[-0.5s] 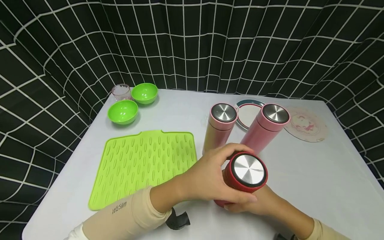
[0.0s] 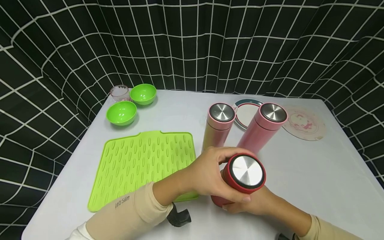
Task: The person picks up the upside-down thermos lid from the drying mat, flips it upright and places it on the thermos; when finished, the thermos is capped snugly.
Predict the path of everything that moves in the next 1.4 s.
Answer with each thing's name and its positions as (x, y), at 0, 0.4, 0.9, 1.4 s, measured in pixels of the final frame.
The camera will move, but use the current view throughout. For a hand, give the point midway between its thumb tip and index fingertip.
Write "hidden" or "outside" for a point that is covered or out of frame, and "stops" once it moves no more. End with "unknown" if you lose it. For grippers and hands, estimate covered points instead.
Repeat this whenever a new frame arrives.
red thermos lid with steel top: (245, 173) (246, 172) (313, 161) hidden
red thermos body: (225, 190) (225, 189) (279, 176) hidden
left hand: (257, 181) (255, 179) (210, 176) unknown
right hand: (226, 197) (227, 196) (270, 181) unknown

